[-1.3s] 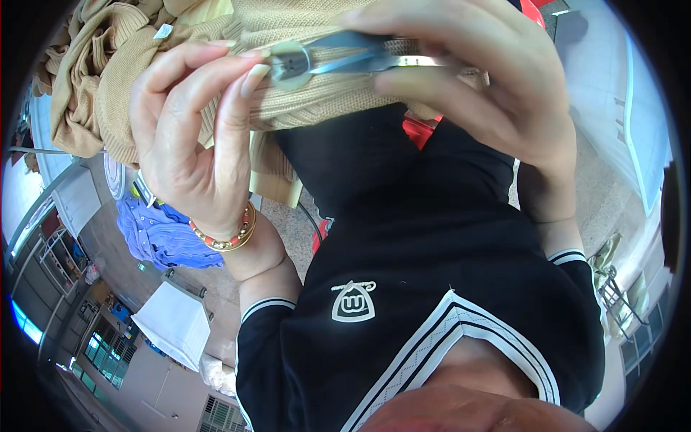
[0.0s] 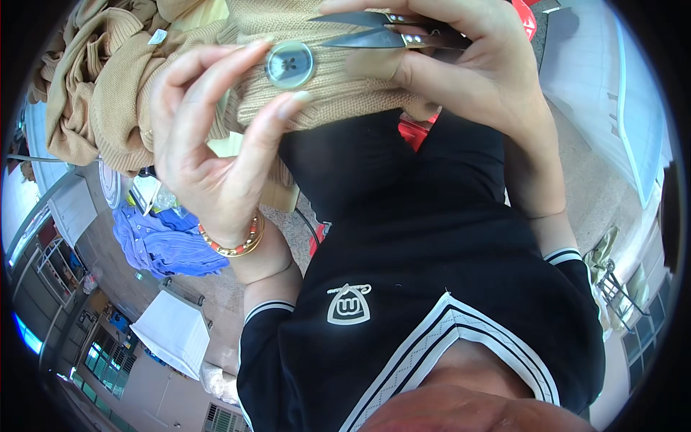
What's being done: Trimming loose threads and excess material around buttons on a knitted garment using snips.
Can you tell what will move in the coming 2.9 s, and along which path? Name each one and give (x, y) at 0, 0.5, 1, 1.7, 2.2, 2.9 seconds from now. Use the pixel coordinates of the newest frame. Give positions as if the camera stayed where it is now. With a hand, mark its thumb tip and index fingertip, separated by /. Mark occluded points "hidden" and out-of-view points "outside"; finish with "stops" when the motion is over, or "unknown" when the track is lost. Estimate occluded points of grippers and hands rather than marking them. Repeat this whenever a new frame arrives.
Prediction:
metal thread snips: (397, 31) (390, 30) (368, 56) (345, 34) (343, 52) (347, 48)
tan knitted garment with button: (318, 81) (329, 81) (311, 94) (309, 84) (310, 93) (315, 89)
left hand: (284, 94)/(251, 47) (293, 90)/(258, 42) (259, 97)/(251, 55) (238, 64)/(232, 61) (276, 82)/(259, 57) (274, 77)/(255, 60)
right hand: (393, 64)/(345, 9) (367, 64)/(338, 37) (388, 73)/(315, 9) (350, 48)/(302, 20) (342, 41)/(299, 14) (351, 56)/(303, 21)

